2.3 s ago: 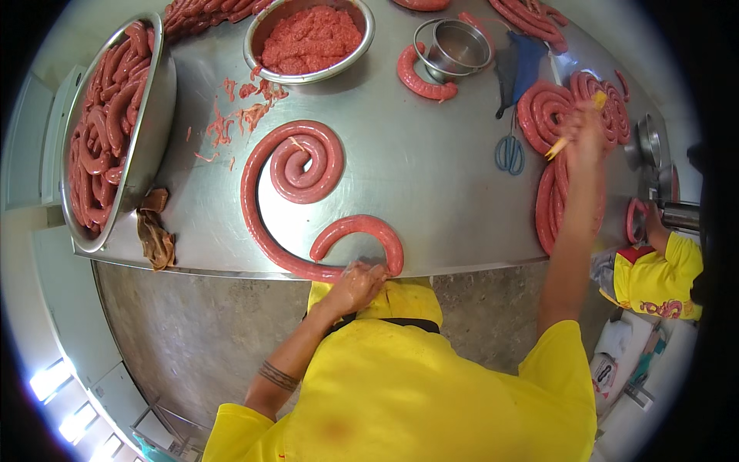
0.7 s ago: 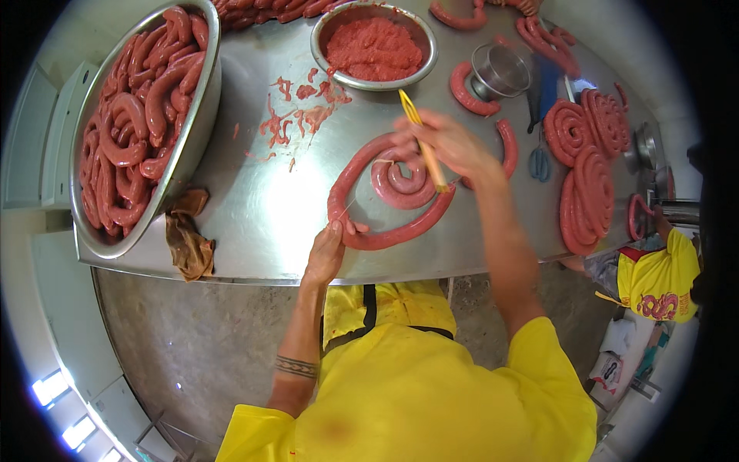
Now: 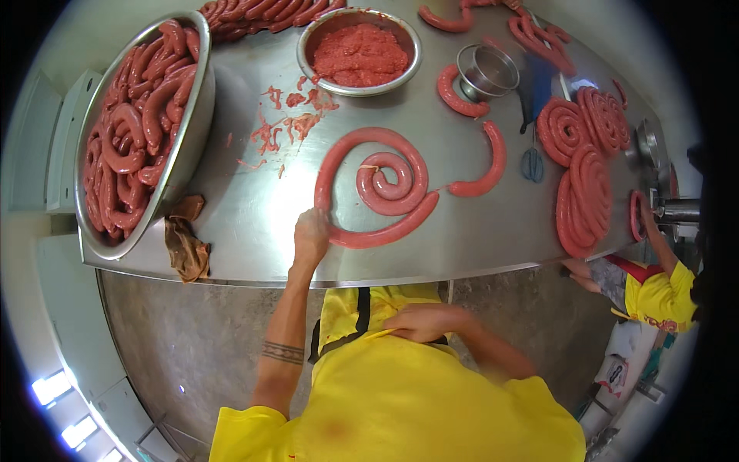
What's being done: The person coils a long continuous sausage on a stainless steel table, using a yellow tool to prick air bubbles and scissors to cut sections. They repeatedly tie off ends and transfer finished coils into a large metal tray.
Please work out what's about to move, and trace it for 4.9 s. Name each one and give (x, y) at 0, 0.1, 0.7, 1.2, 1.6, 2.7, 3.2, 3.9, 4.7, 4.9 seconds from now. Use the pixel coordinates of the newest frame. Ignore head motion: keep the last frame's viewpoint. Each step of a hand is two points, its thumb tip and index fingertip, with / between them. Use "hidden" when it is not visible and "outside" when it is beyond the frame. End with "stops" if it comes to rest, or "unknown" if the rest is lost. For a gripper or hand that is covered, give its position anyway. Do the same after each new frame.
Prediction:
yellow netting needle with twine: (387, 331) (377, 330) (414, 133) (324, 216) (478, 108) (488, 136) (284, 235) (274, 246) (495, 209) (464, 202)
long red sausage: (344, 146) (344, 150) (343, 166) (348, 165) (330, 162) (321, 178) (324, 186) (303, 194) (336, 177) (348, 169)
left hand: (323, 205)/(325, 213) (321, 210)/(326, 218) (321, 227)/(335, 231) (308, 238)/(309, 232) (322, 229)/(328, 232) (295, 239)/(299, 243) (281, 249)/(282, 246) (266, 252)/(262, 244) (292, 245)/(304, 247) (334, 263)/(344, 264)
right hand: (407, 329)/(404, 325) (382, 334)/(383, 331) (406, 145)/(403, 148) (333, 221)/(322, 216) (414, 131)/(399, 116) (494, 119)/(484, 124) (286, 245)/(281, 238) (292, 246)/(283, 247) (484, 206)/(487, 209) (438, 207)/(456, 192)

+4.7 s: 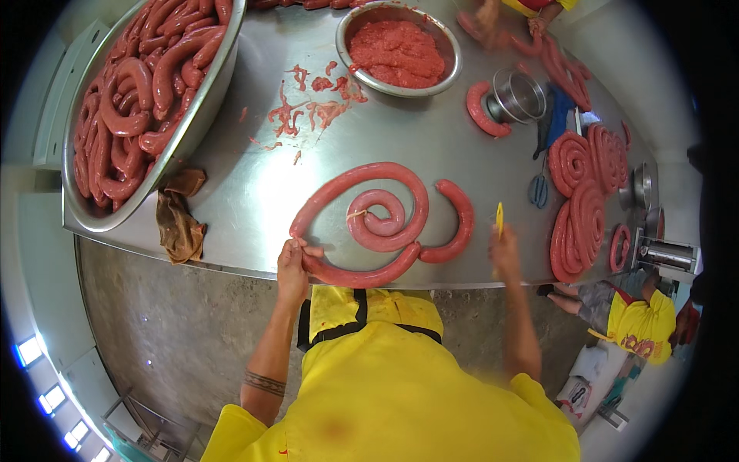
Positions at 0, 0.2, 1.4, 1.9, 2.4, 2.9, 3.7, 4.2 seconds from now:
yellow netting needle with twine: (500, 231) (471, 220) (466, 264) (491, 257) (494, 177) (568, 273) (581, 248) (475, 227)
long red sausage: (352, 177) (363, 169) (476, 216) (465, 194) (476, 197) (467, 197) (474, 206) (475, 189)
left hand: (296, 241)/(308, 244) (336, 263)/(346, 266) (465, 254)/(462, 265) (460, 229)/(452, 242) (472, 234)/(477, 250) (456, 229)/(461, 234) (471, 236)/(470, 247) (461, 231)/(466, 225)
right hand: (491, 227)/(492, 230) (446, 220)/(464, 209) (460, 258)/(456, 253) (484, 255)/(481, 252) (495, 164)/(487, 158) (572, 263)/(564, 259) (584, 244)/(583, 229) (471, 236)/(466, 223)

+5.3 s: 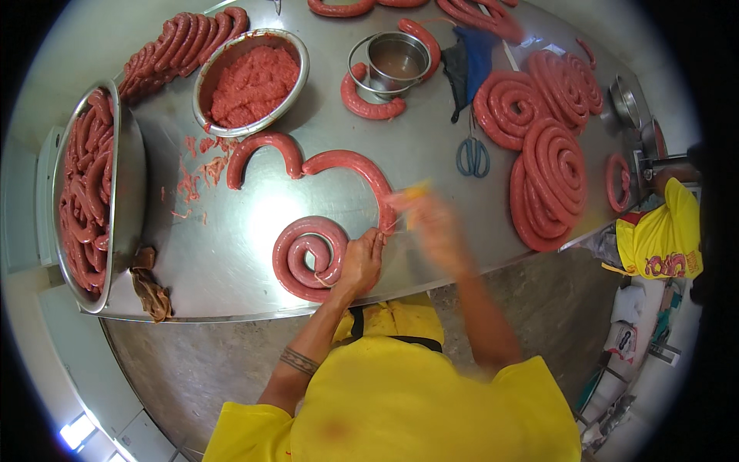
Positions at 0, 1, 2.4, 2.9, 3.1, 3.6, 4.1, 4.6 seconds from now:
yellow netting needle with twine: (413, 199) (601, 265) (531, 258) (422, 237) (461, 250) (411, 270) (349, 306) (254, 214)
long red sausage: (373, 174) (382, 188) (371, 212) (357, 213) (345, 212) (339, 206) (324, 218) (324, 234)
left hand: (379, 239)/(380, 244) (375, 238)/(368, 241) (319, 272)/(326, 259) (306, 231)/(319, 236) (301, 251)/(314, 251) (302, 251)/(316, 248) (291, 253)/(294, 266) (265, 273)/(285, 277)
right hand: (407, 209)/(404, 205) (601, 241)/(598, 232) (532, 260)/(528, 253) (412, 240)/(419, 234) (454, 244)/(459, 242) (403, 271)/(414, 263) (348, 314)/(352, 302) (246, 205)/(241, 205)

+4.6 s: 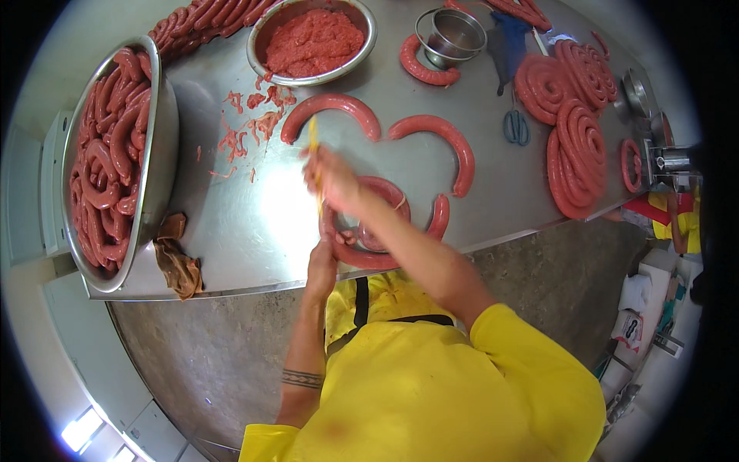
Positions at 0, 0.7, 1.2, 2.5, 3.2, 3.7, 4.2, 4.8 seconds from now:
yellow netting needle with twine: (316, 167) (566, 134) (363, 189) (292, 228) (357, 202) (424, 88) (434, 148) (455, 105)
long red sausage: (387, 191) (407, 191) (373, 254) (356, 266) (358, 260) (369, 261) (406, 227) (398, 167)
left hand: (322, 233)/(343, 237) (356, 230)/(362, 231) (318, 226)/(318, 214) (289, 237)/(297, 237) (289, 239)/(294, 236) (301, 253)/(303, 256) (347, 271)/(354, 273) (405, 244)/(389, 229)
right hand: (310, 157)/(301, 158) (576, 120)/(562, 105) (369, 201)/(357, 188) (296, 233)/(295, 227) (356, 207)/(350, 191) (409, 69)/(394, 87) (432, 156)/(430, 145) (454, 89)/(439, 94)

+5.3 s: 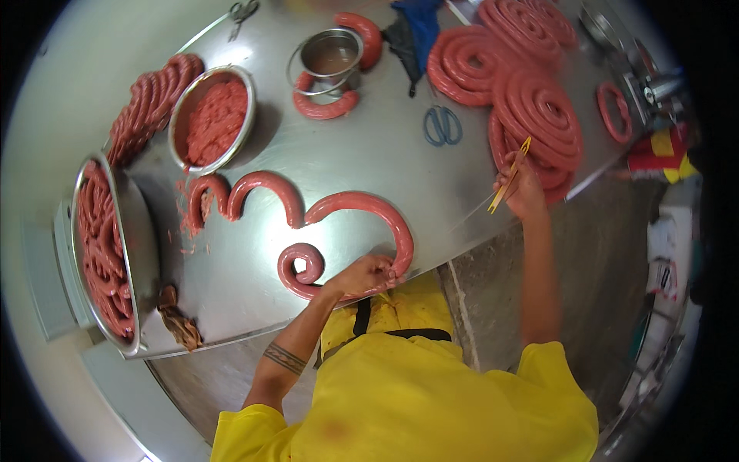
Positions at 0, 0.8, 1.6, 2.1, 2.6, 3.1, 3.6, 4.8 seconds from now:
yellow netting needle with twine: (509, 176) (395, 205) (503, 234) (359, 222) (444, 252) (518, 173) (574, 113) (429, 177)
long red sausage: (329, 204) (318, 185) (329, 195) (323, 196) (323, 181) (332, 196) (324, 213) (303, 174)
left hand: (393, 278)/(393, 278) (360, 232)/(365, 228) (374, 232)/(378, 238) (369, 232)/(375, 229) (368, 226)/(372, 231) (390, 228)/(388, 233) (379, 282)/(379, 280) (282, 272)/(263, 271)
right hand: (521, 150)/(509, 157) (408, 214)/(400, 202) (510, 216)/(503, 225) (369, 231)/(362, 222) (438, 246)/(433, 238) (511, 165)/(507, 167) (538, 98)/(527, 95) (427, 178)/(433, 160)

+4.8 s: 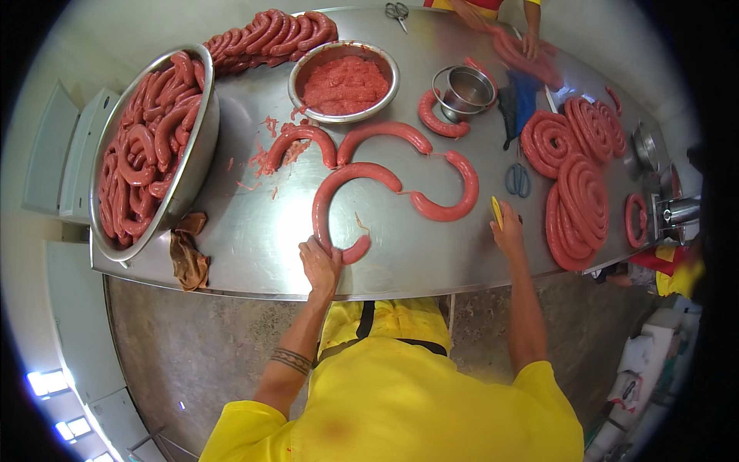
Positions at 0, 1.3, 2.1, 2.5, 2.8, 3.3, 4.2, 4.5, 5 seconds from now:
yellow netting needle with twine: (499, 215) (506, 229) stops
long red sausage: (381, 173) (380, 171) (389, 175) (391, 180) (387, 194) (395, 178) (400, 195) (394, 202) (395, 209)
small lump of sausage filling: hidden (314, 279) (305, 67) hidden hidden hidden hidden hidden hidden
small lump of sausage filling: hidden hidden hidden hidden (353, 276) (288, 331) hidden hidden hidden
left hand: (335, 248)/(316, 240) (302, 254)/(310, 272) (310, 60)/(309, 56) (339, 226)/(326, 231) (342, 251)/(350, 267) (285, 306)/(293, 313) (340, 233)/(335, 228) (336, 286)/(342, 289) (341, 278)/(362, 290)
right hand: (493, 216)/(501, 204) (318, 185)/(319, 192) (381, 249)/(380, 247) (365, 231)/(366, 237) (316, 225)/(323, 238) (333, 194)/(334, 202) (371, 252)/(365, 250) (330, 275)/(327, 279) (341, 298)/(341, 301)

